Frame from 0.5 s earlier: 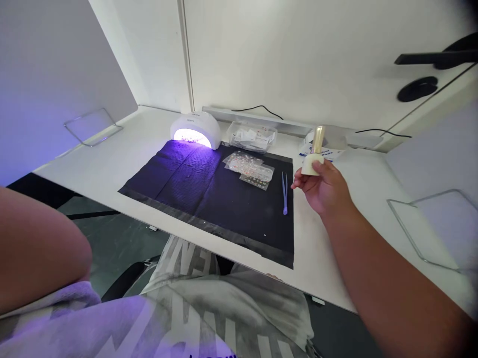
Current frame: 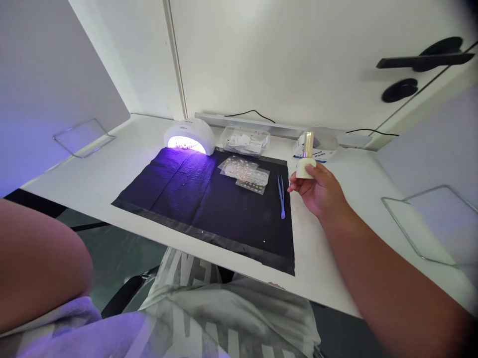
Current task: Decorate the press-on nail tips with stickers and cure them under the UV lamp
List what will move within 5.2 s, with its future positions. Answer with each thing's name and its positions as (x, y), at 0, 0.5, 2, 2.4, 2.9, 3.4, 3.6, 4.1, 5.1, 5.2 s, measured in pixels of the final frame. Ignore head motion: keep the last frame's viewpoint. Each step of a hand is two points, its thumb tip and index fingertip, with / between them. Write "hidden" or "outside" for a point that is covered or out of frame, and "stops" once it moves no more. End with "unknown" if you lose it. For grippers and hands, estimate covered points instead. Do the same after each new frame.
cream gel polish bottle with gold cap: (306, 162) (296, 167) (262, 195) (257, 197) (254, 199) (260, 194) stops
right hand: (303, 163)/(302, 169) (292, 168)/(292, 171) (259, 202)/(259, 200) (256, 207)/(256, 206) (254, 209)/(255, 207) (259, 203)/(259, 202) (262, 203)/(261, 201) (254, 202)/(264, 206) (256, 197)/(268, 207) (257, 197)/(268, 207)

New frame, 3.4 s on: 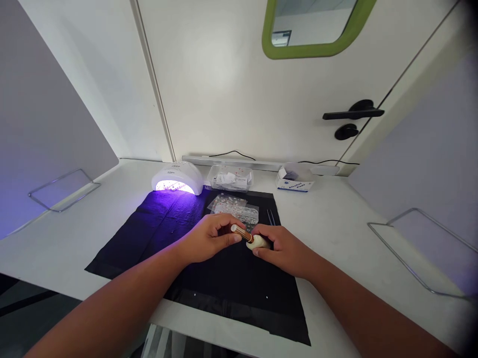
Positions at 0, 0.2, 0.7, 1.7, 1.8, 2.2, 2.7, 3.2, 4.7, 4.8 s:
cream gel polish bottle with gold cap: (252, 240) (254, 239) (257, 242) (255, 242) (255, 242) (256, 243) (257, 244) (257, 244) (274, 224) (280, 217)
left hand: (242, 237)/(245, 231) (243, 237)/(245, 231) (244, 243)/(246, 236) (245, 248)/(244, 239) (245, 249)/(245, 239) (244, 250)/(244, 240) (244, 249)/(244, 240) (244, 248)/(244, 239) (214, 207)/(212, 202) (198, 198)/(194, 198)
right hand: (254, 249)/(253, 247) (257, 249)/(255, 247) (248, 249)/(259, 252) (249, 243)/(264, 253) (251, 242)/(264, 252) (252, 238)/(265, 251) (249, 248)/(266, 252) (254, 242)/(263, 252) (264, 217)/(266, 223) (272, 211)/(271, 213)

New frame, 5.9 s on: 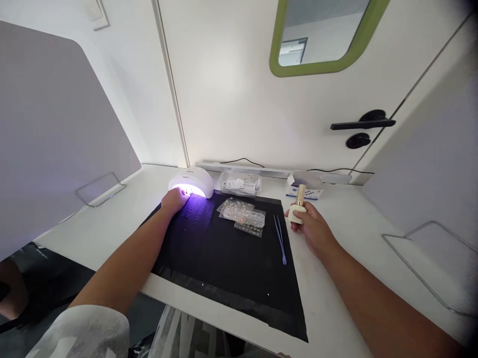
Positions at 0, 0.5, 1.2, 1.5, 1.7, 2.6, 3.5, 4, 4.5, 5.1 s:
cream gel polish bottle with gold cap: (297, 210) (296, 209) (295, 208) (296, 208) (296, 208) (284, 211) (286, 211) (286, 211) (274, 220) (257, 233)
wooden stand with nail tips: (186, 193) (165, 206) (125, 220) stops
wooden stand with nail tips: hidden hidden (184, 189) (184, 189) (184, 189) (182, 191) (210, 243) (235, 247) stops
left hand: (189, 195)/(184, 194) (154, 217)/(151, 217) (114, 220)/(104, 209) (175, 209)/(174, 202) (188, 198)/(184, 196) (185, 195)/(181, 193) (192, 246)/(190, 245) (215, 243)/(223, 232) (225, 218)/(228, 212) (234, 236)/(243, 220)
right hand: (292, 211)/(291, 206) (291, 211)/(290, 206) (287, 210)/(289, 203) (289, 208)/(291, 203) (288, 209)/(290, 203) (278, 215)/(277, 209) stops

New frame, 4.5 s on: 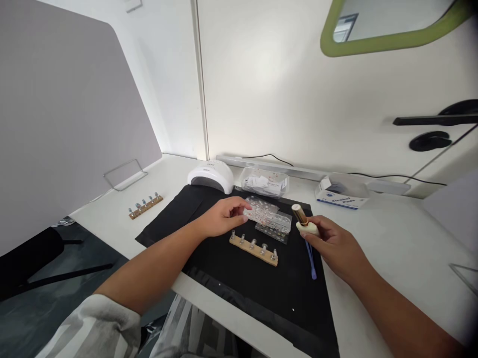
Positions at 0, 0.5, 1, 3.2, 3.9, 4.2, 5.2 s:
cream gel polish bottle with gold cap: (306, 227) (287, 239) (285, 243) hidden (334, 220) stops
left hand: (248, 218)/(252, 211) (260, 239)/(272, 223) (260, 235)/(265, 226) (231, 239)/(233, 237) (231, 238)/(233, 236) (230, 237)/(233, 237) (233, 240)/(233, 236)

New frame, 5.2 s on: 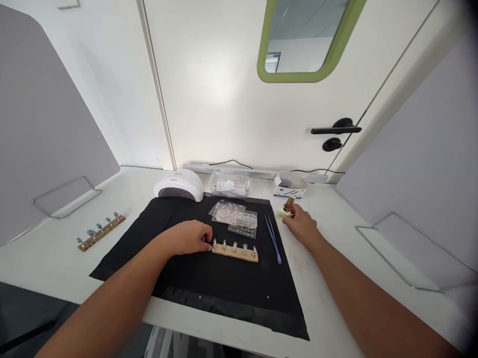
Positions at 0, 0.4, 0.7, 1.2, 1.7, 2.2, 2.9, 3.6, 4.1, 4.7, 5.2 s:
left hand: (209, 248)/(208, 244) (204, 244)/(208, 244) (203, 241)/(208, 243) (208, 232)/(208, 234) (212, 230)/(199, 234) (204, 233)/(200, 231) (199, 223)/(208, 220) (205, 224)/(207, 227) (208, 226)/(209, 228) (207, 222)/(207, 225) (208, 222)/(209, 225)
right hand: (286, 218)/(283, 209) (287, 217)/(284, 207) (287, 217)/(284, 207) (295, 212)/(296, 195) (296, 207)/(304, 191) (299, 204)/(304, 191) (317, 184)/(321, 171) (289, 186)/(283, 184) (285, 186)/(280, 181) (290, 183)/(284, 178) (311, 176)/(307, 169)

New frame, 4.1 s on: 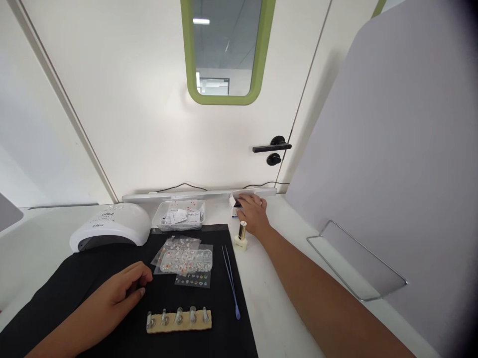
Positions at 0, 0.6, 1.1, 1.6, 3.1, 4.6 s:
white alcohol pad packet: hidden hidden (253, 196) (218, 248) (153, 315) outside
left hand: (146, 288)/(149, 289) (144, 282)/(147, 284) (144, 284)/(147, 286) (144, 283)/(149, 278) (143, 302)/(137, 323) outside
right hand: (239, 209)/(234, 202) (243, 205)/(237, 199) (256, 200)/(252, 192) (234, 260)/(225, 236) (185, 342)/(167, 295) outside

